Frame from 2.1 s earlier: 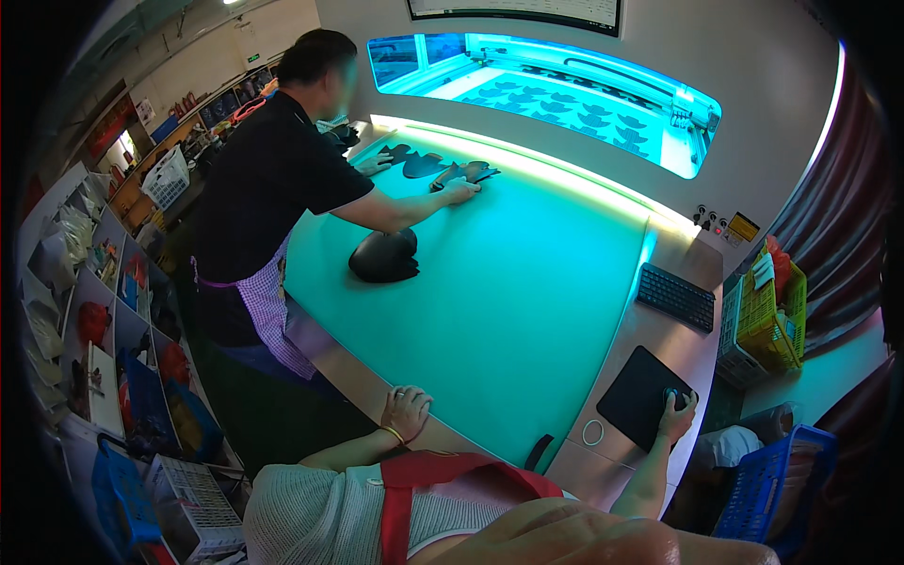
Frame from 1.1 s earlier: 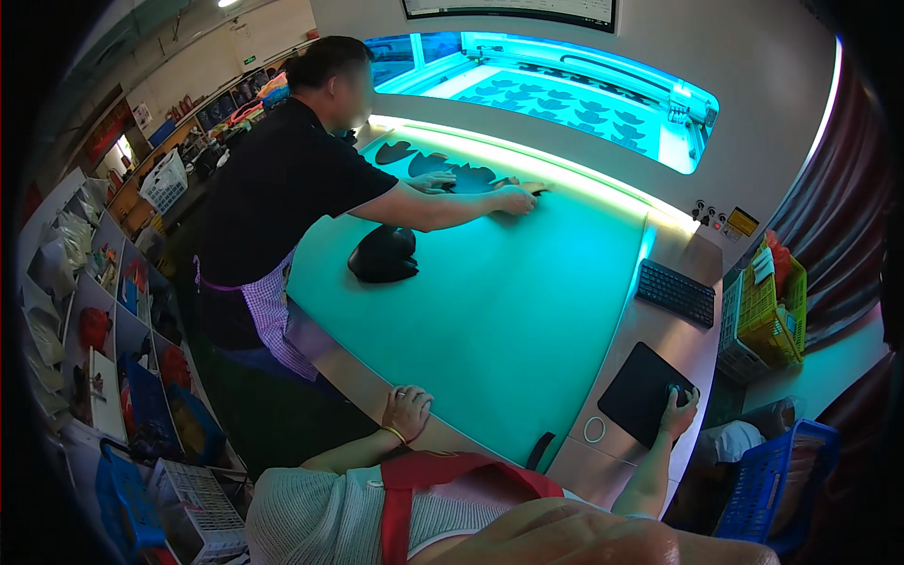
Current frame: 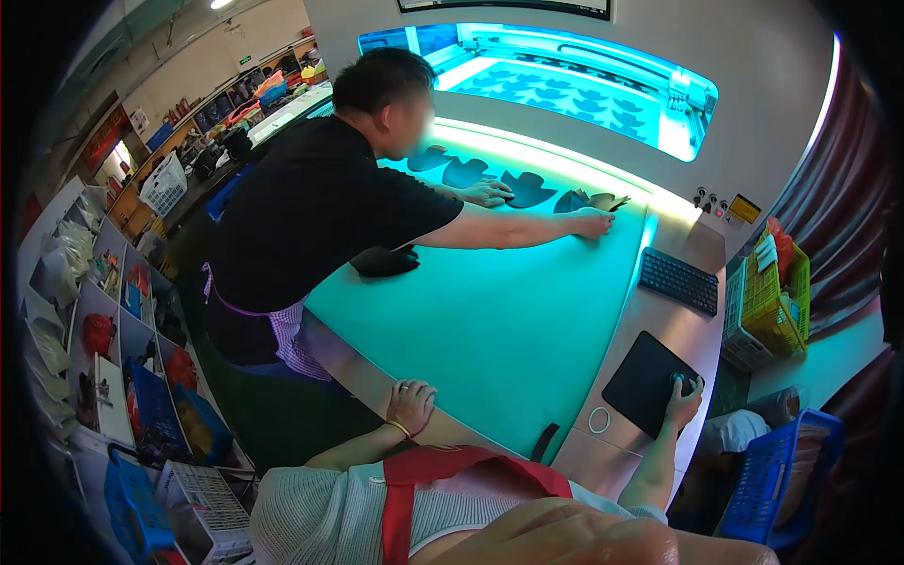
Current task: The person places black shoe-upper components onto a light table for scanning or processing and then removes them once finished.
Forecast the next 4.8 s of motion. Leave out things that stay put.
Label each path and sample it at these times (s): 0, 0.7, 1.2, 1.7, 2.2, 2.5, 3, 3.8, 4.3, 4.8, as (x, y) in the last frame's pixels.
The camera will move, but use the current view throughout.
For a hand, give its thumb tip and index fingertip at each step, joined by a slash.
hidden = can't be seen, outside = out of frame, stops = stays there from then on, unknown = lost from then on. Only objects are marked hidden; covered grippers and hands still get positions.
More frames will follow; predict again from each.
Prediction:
black shoe-upper piece: hidden hidden hidden hidden (450, 290) (511, 308) (565, 273) stops
black shoe-upper piece: hidden hidden hidden hidden (410, 265) (437, 291) (477, 250) (498, 231) (488, 231) (488, 231)
black shoe-upper piece: hidden hidden hidden hidden hidden hidden hidden hidden (411, 257) (542, 330)
stack of black shoe-upper pieces: (384, 260) (384, 260) (384, 260) (375, 245) (382, 234) (392, 245) stops
left hand: (431, 398)/(433, 391) (431, 397)/(432, 390) (432, 398)/(430, 386) (364, 257)/(352, 254) (414, 301)/(415, 281) (419, 300)/(428, 274) (511, 262)/(513, 237) (515, 255)/(512, 234) (372, 245)/(372, 232) (453, 323)/(465, 298)
right hand: (680, 380)/(700, 376) (680, 379)/(700, 377) (710, 384)/(718, 385) (513, 324)/(515, 319) (415, 278)/(434, 261) (481, 318)/(498, 293) (547, 285)/(562, 265) (548, 283)/(562, 262) (384, 282)/(397, 256) (519, 353)/(534, 326)

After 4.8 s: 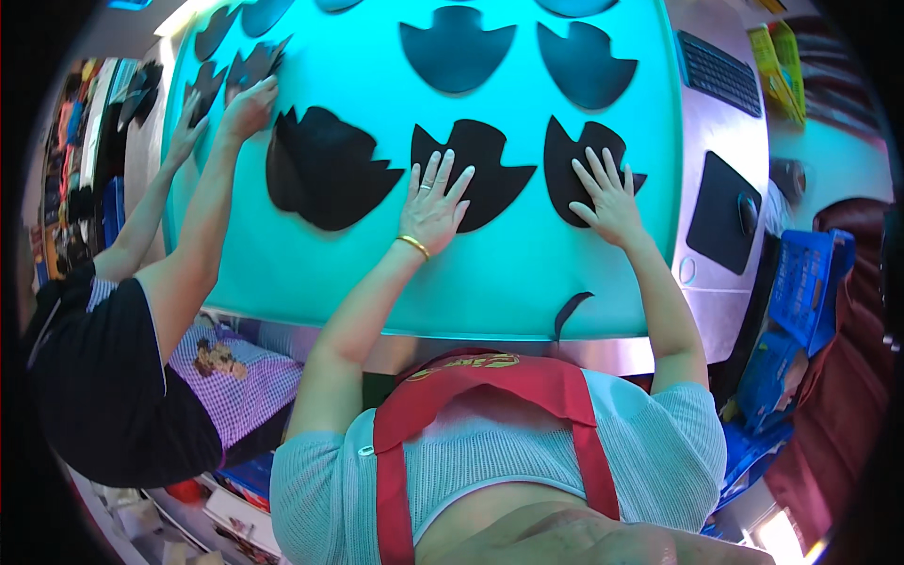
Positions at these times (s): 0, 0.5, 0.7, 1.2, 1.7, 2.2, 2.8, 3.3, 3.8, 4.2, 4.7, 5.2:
black shoe-upper piece: (470, 172) (472, 150) stops
black shoe-upper piece: hidden hidden hidden (448, 263) (586, 270) (593, 271) (597, 272) (604, 275) (611, 260) stops
black shoe-upper piece: hidden hidden hidden hidden (356, 230) (433, 262) (460, 256) (476, 258) stops
black shoe-upper piece: hidden hidden hidden hidden hidden hidden hidden hidden (314, 174) (341, 291) (340, 281) (339, 262)
left hand: (464, 204)/(463, 163) (492, 184)/(471, 142) (396, 179)/(366, 151) (347, 261)/(342, 235) (420, 284)/(405, 250) (478, 289)/(451, 247) (507, 277)/(484, 230) (495, 300)/(496, 251) (347, 215)/(319, 194) (318, 236)/(312, 225) (380, 229)/(372, 209) (341, 212)/(335, 195)
right hand: (568, 205)/(572, 163) (585, 206)/(578, 159) (513, 193)/(507, 157) (435, 284)/(415, 255) (574, 292)/(567, 264) (572, 296)/(573, 262) (572, 299)/(575, 262) (577, 302)/(580, 263) (384, 207)/(365, 180) (339, 277)/(320, 246) (373, 185)/(371, 176) (376, 215)/(366, 173)

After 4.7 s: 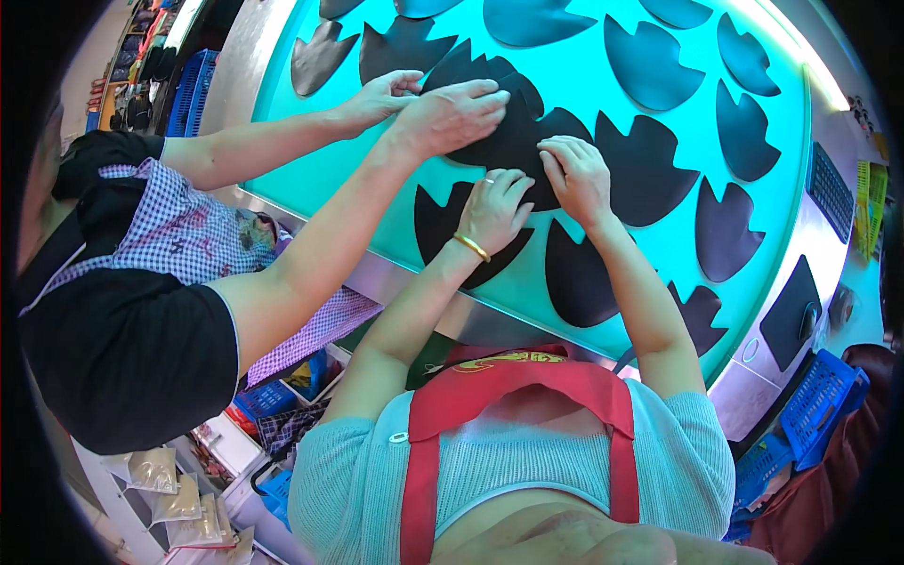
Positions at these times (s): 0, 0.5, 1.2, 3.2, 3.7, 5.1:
black shoe-upper piece: (583, 274) (583, 274) (583, 274) (597, 267) stops
black shoe-upper piece: (469, 237) (471, 216) stops
black shoe-upper piece: (544, 155) (543, 140) (518, 103) hidden (506, 98) (517, 102)
left hand: (524, 202)/(526, 179) (485, 167)/(486, 148) (487, 227)/(473, 190) unknown
right hand: (541, 158)/(542, 148) (518, 186)/(525, 141) (503, 146)/(498, 105) (545, 240)/(543, 208) (550, 242)/(548, 211) (550, 264)/(547, 243)

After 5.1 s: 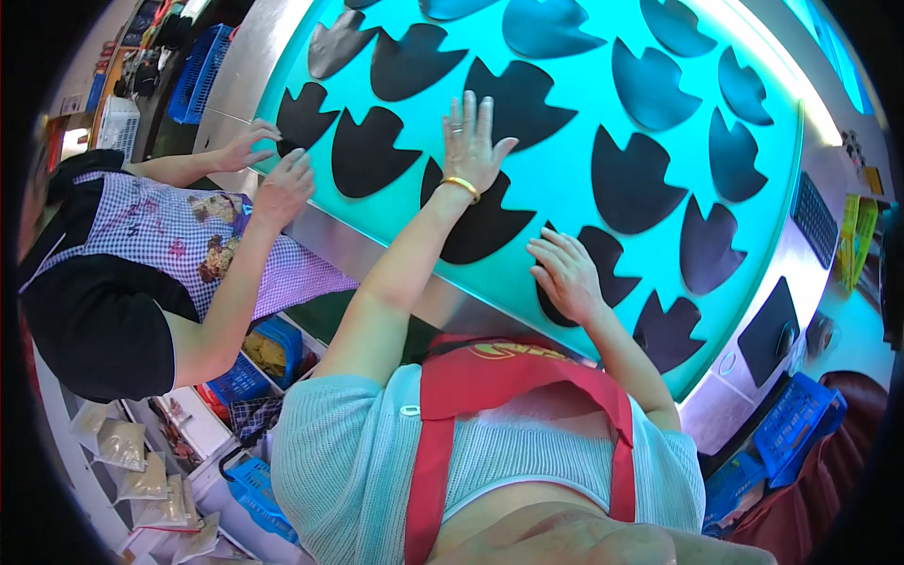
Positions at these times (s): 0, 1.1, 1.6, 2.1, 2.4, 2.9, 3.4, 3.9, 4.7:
black computer mouse: (785, 338) (785, 338) (783, 318) stops
left hand: (515, 146)/(488, 102) (553, 286)/(547, 250) (525, 288)/(495, 277) stops
right hand: (533, 270)/(532, 249) (709, 331)/(727, 315) (781, 326)/(800, 328) (774, 322)/(796, 322) (774, 320)/(796, 321) stops

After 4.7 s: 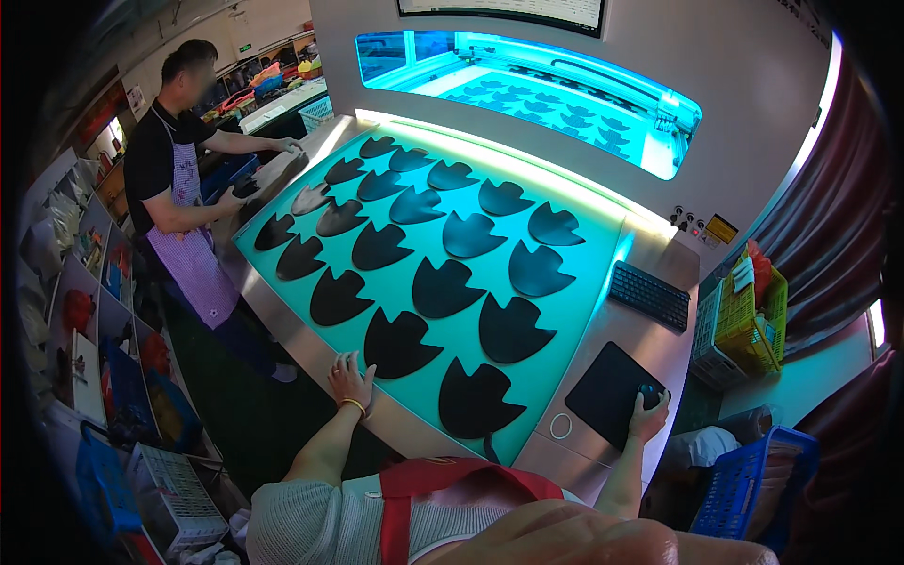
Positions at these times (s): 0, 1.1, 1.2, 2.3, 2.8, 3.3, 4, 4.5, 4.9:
right hand: (642, 395)/(668, 389) (648, 394)/(669, 389) (647, 395)/(669, 389) (654, 392)/(673, 393) (661, 412)/(678, 411) (656, 399)/(673, 399) (652, 391)/(670, 391) (642, 394)/(668, 389) (641, 394)/(668, 387)

